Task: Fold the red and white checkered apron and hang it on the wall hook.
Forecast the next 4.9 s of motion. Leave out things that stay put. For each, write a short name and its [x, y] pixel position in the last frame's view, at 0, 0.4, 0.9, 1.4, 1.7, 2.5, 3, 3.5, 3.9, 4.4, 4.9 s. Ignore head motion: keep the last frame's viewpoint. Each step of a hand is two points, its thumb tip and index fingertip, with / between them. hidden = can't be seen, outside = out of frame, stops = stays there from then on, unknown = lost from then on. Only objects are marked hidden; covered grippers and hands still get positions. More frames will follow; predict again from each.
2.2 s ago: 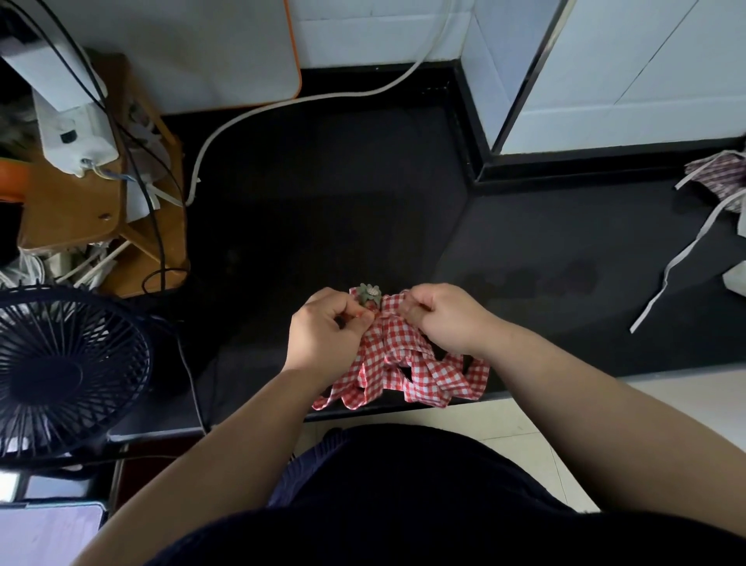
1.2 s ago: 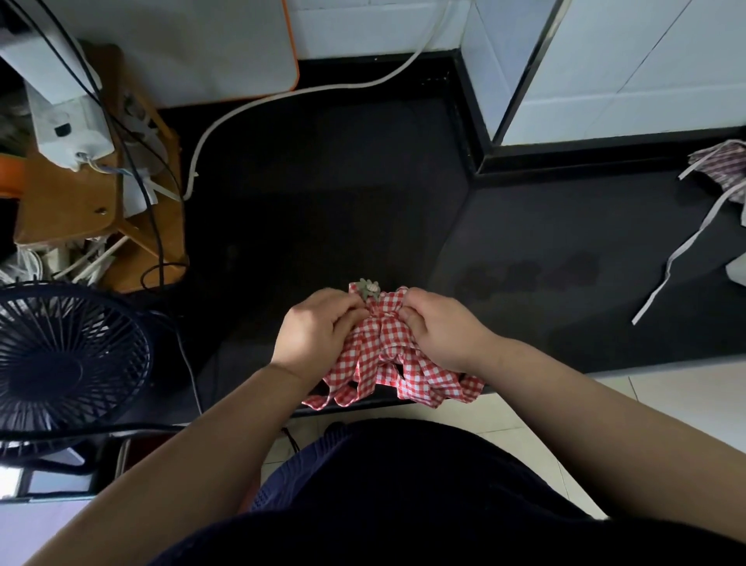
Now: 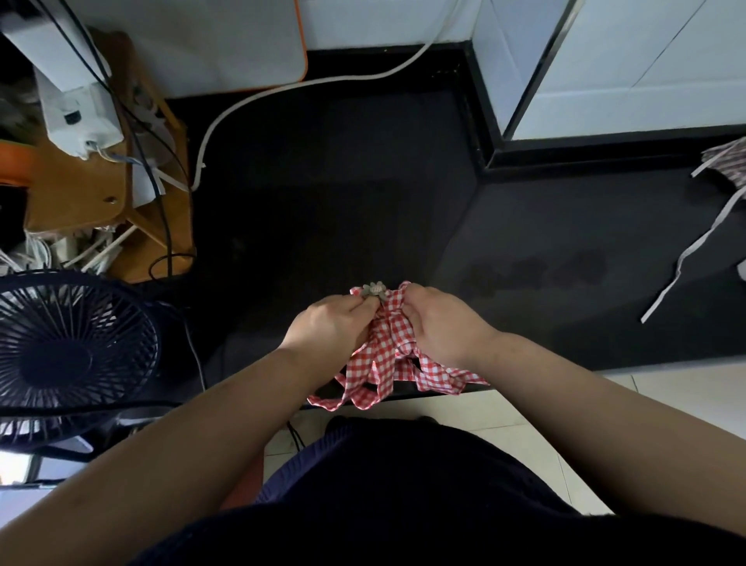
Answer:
red and white checkered apron: [387, 341] [390, 340] [386, 337] [385, 337] [383, 338] [393, 341] [384, 342] [388, 344] [379, 345] [393, 338] [418, 310]
left hand: [370, 322]/[369, 305] [375, 321]/[376, 297] [375, 303]/[376, 298] [370, 314]/[368, 295] [370, 307]/[363, 299] [376, 310]/[385, 320] [366, 316]/[370, 317] [365, 331]/[375, 321] [341, 322]/[351, 324] [391, 355]/[369, 298] [367, 260]/[373, 285]
right hand: [406, 304]/[399, 289] [409, 307]/[404, 289] [410, 307]/[403, 296] [407, 304]/[398, 283] [408, 303]/[399, 285] [412, 312]/[405, 294] [401, 302]/[403, 304] [395, 298]/[407, 311] [394, 304]/[404, 321] [398, 338]/[405, 320] [464, 269]/[489, 282]

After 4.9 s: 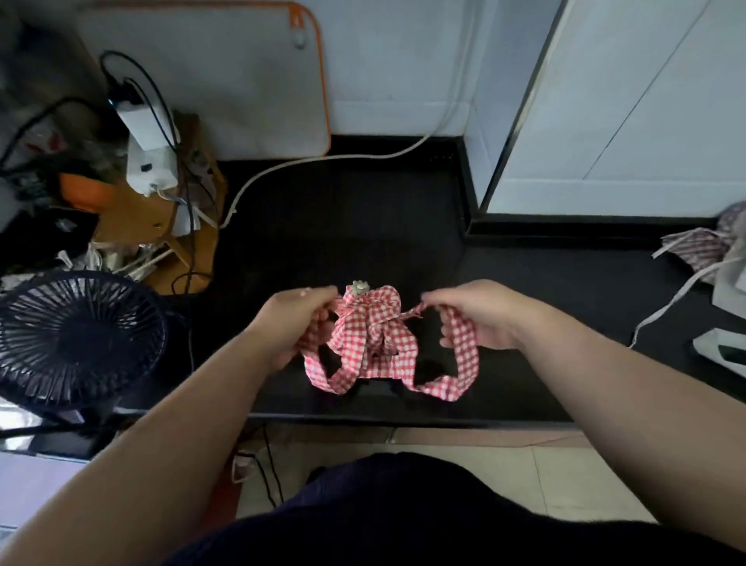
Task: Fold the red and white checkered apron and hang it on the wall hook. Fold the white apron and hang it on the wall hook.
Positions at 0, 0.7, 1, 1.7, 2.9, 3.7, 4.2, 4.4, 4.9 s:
red and white checkered apron: [373, 333] [526, 257] [612, 257] outside outside outside hidden hidden hidden
white apron with utensil print: [732, 280] [732, 280] [732, 280] [732, 280] [732, 280] [732, 280] [732, 280] [732, 280] outside
left hand: [339, 289]/[339, 308] [572, 135]/[578, 170] [682, 114]/[685, 97] unknown
right hand: [415, 303]/[433, 316] [531, 187]/[529, 147] [715, 95]/[680, 87] unknown

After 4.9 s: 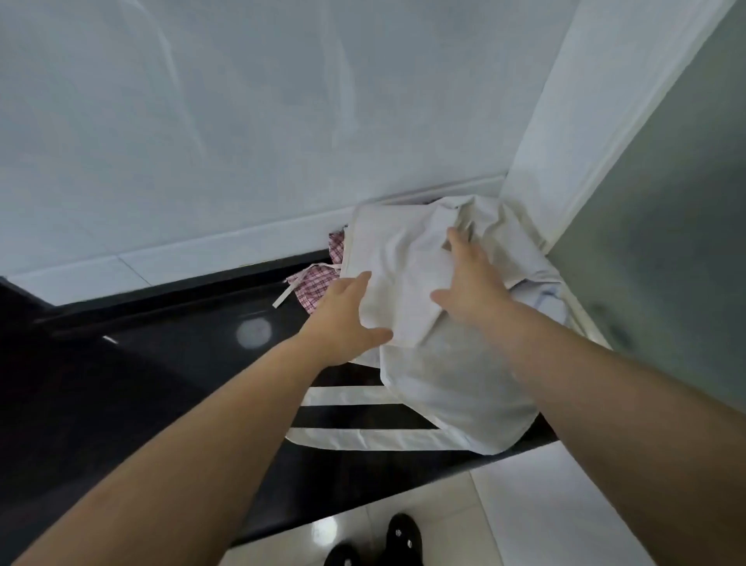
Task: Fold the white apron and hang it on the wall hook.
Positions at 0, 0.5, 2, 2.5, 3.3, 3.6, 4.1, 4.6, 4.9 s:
white apron with utensil print: [437, 315] [367, 341] [45, 487] outside outside outside outside outside outside
left hand: [392, 331]/[369, 267] [230, 275]/[247, 264] outside outside outside outside outside outside outside
right hand: [432, 286]/[444, 243] [318, 232]/[329, 169] [153, 533]/[159, 534] outside outside outside outside outside outside

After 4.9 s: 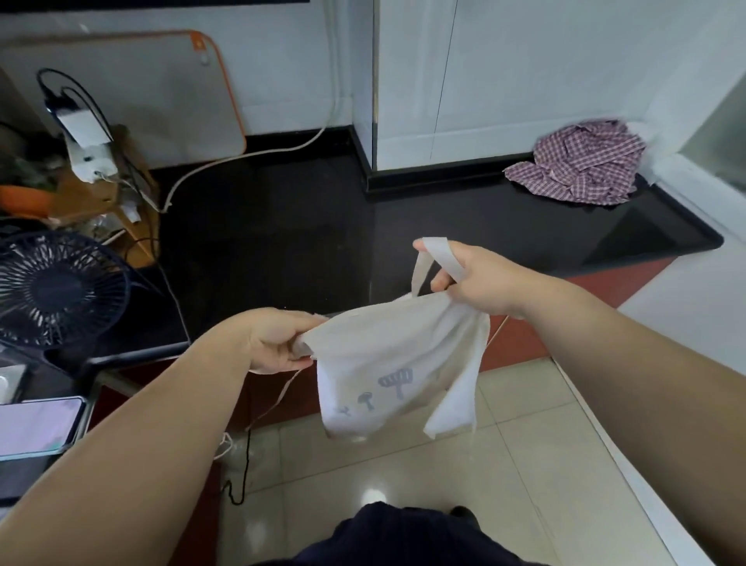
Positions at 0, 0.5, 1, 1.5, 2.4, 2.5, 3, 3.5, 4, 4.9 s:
white apron with utensil print: [399, 362] [390, 355] [342, 353] [337, 297] [316, 199] [313, 179] [311, 218] [309, 231] [305, 237] [295, 237]
left hand: [331, 327]/[339, 325] [353, 341]/[359, 325] [280, 248]/[284, 241] [236, 159]/[258, 155] [238, 61]/[241, 73] [239, 43]/[237, 52] [248, 185]/[240, 188] [272, 237]/[281, 237] [254, 232]/[246, 232] [215, 255]/[217, 260]
right hand: [451, 286]/[407, 246] [448, 238]/[429, 231] [446, 253]/[447, 260] [389, 152]/[369, 134] [330, 53]/[322, 48] [324, 23]/[321, 18] [319, 164]/[320, 167] [284, 238]/[292, 226] [280, 248]/[293, 231] [281, 262]/[289, 243]

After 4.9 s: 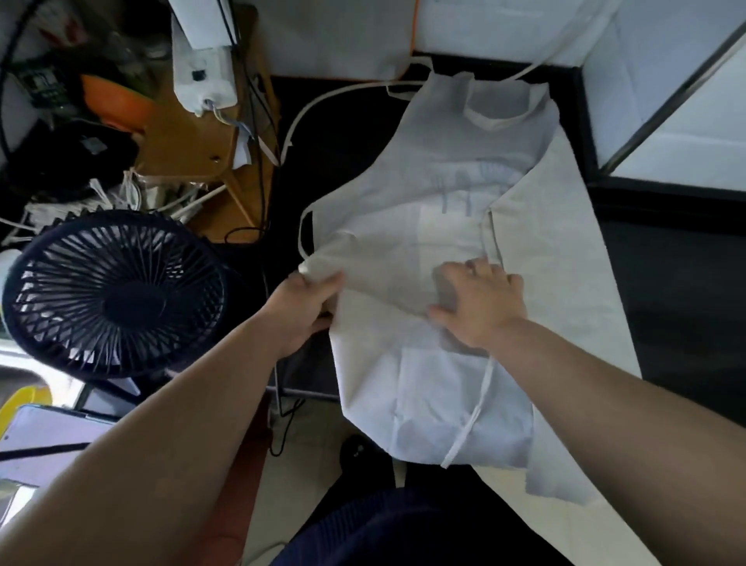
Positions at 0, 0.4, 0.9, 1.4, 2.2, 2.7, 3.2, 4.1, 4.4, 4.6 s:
white apron with utensil print: [460, 274] [462, 275] [468, 289] [473, 313] [477, 278] [482, 265] [486, 262] [487, 256] stops
left hand: [342, 273]/[341, 270] [348, 288]/[344, 297] [336, 340]/[340, 336] [382, 422]/[404, 331] [409, 338]/[411, 336] [430, 209]/[430, 167] [389, 203]/[384, 198] [406, 158]/[407, 178] [410, 163]/[408, 166] [416, 142]/[407, 147]
right hand: [428, 303]/[442, 270] [410, 385]/[425, 303] [436, 372]/[450, 321] [430, 345]/[415, 349] [431, 320]/[432, 319] [468, 245]/[468, 275] [484, 254]/[487, 245] [469, 187]/[473, 210] [471, 190]/[479, 212] [475, 188]/[484, 208]

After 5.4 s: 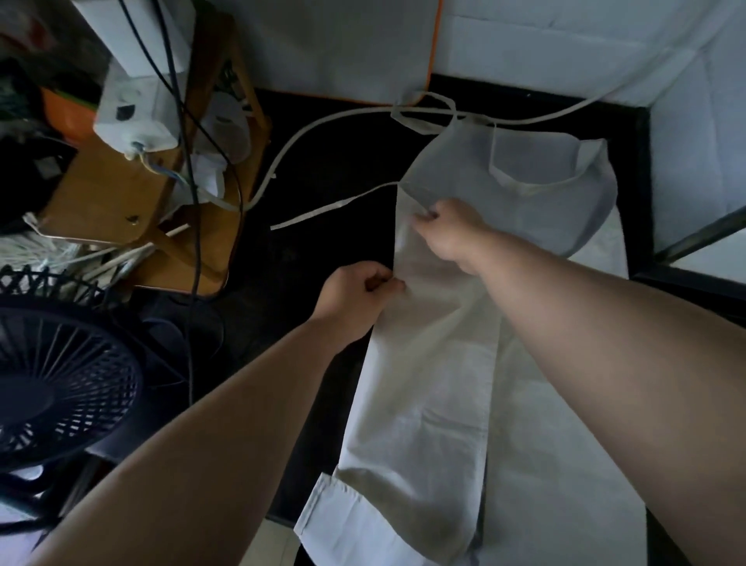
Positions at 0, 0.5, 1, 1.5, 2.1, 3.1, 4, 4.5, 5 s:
white apron with utensil print: [490, 338] [477, 345] [472, 354] [481, 382] [482, 440] [494, 516] [477, 461] [478, 374] [481, 353]
left hand: [403, 281]/[400, 287] [358, 303]/[355, 277] [382, 350]/[382, 308] [344, 493]/[338, 421] [324, 531]/[304, 525] outside [311, 564]/[322, 565] [422, 329]/[427, 283] [459, 319]/[442, 262]
right hand: [410, 208]/[416, 225] [449, 229]/[456, 218] [438, 405]/[455, 331] [426, 424]/[437, 417] [456, 500]/[470, 511] outside [520, 521]/[515, 482] [548, 339]/[559, 298] [516, 287]/[515, 290]

